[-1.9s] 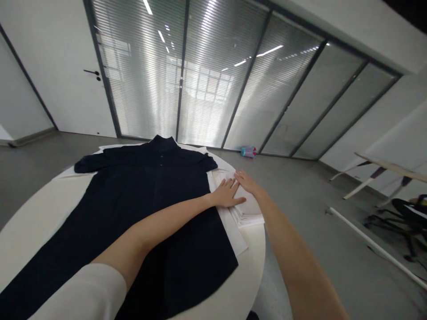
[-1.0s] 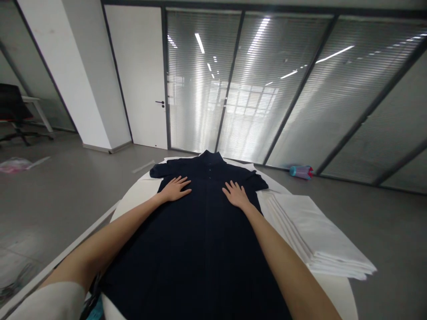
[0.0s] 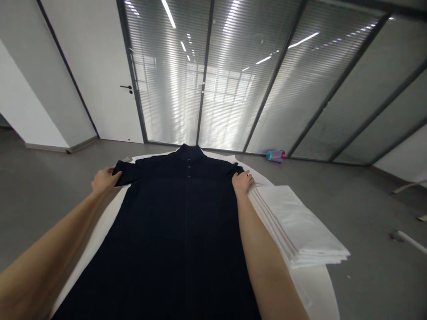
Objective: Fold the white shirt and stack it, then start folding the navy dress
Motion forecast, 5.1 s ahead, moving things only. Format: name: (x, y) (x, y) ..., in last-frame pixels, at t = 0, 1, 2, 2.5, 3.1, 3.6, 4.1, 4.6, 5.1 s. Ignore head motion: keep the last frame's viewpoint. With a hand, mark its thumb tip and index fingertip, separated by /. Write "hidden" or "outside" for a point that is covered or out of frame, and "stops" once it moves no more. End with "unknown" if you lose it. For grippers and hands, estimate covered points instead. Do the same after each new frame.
left hand: (121, 172)/(116, 171) (171, 176)/(171, 170) (203, 172)/(203, 165) (201, 172)/(200, 170) (200, 177)/(200, 174) (200, 176)/(201, 174) (169, 171)/(168, 164) (177, 174)/(171, 164) (179, 159)/(180, 154)
right hand: (238, 174)/(248, 172) (242, 170)/(254, 162) (203, 182)/(202, 179) (214, 185)/(208, 172) (219, 188)/(220, 180) (209, 175)/(218, 169) (209, 175)/(217, 169) unknown

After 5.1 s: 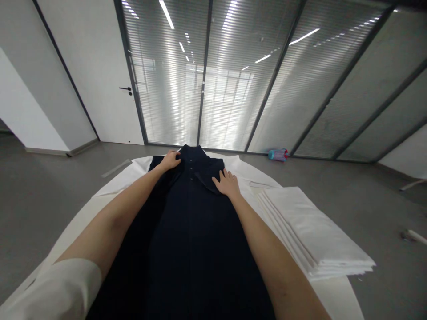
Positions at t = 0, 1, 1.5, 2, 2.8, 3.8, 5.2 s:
navy short-sleeved dress: (187, 227) (187, 229) (186, 226) (186, 226) (186, 227) (185, 252) (176, 255)
left hand: (181, 161)/(182, 156) (180, 160)/(186, 157) (181, 160)/(182, 157) (185, 159)/(183, 160) (184, 163)/(187, 158) (176, 195)/(181, 193) outside
right hand: (213, 177)/(220, 171) (204, 164)/(206, 151) (199, 164)/(202, 159) (197, 159)/(199, 163) (192, 165)/(199, 160) (204, 182)/(206, 177) (230, 177)/(233, 188)

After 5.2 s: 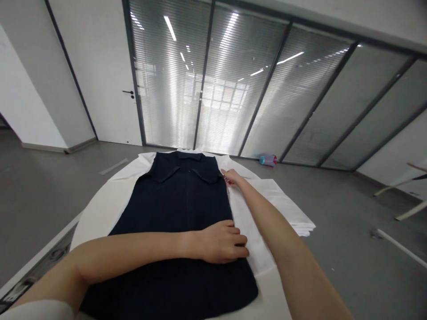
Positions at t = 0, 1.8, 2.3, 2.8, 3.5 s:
navy short-sleeved dress: (177, 222) (174, 216) (174, 216) (172, 216) (169, 209)
right hand: (220, 170)/(223, 180) (189, 159)/(191, 160) (189, 157)/(191, 161) (189, 160)/(193, 157) (188, 158)/(194, 155)

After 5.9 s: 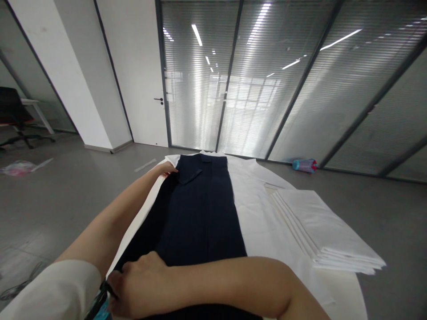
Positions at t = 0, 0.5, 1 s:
right hand: (104, 306)/(117, 285) (125, 276)/(109, 263) (185, 244)/(174, 228)

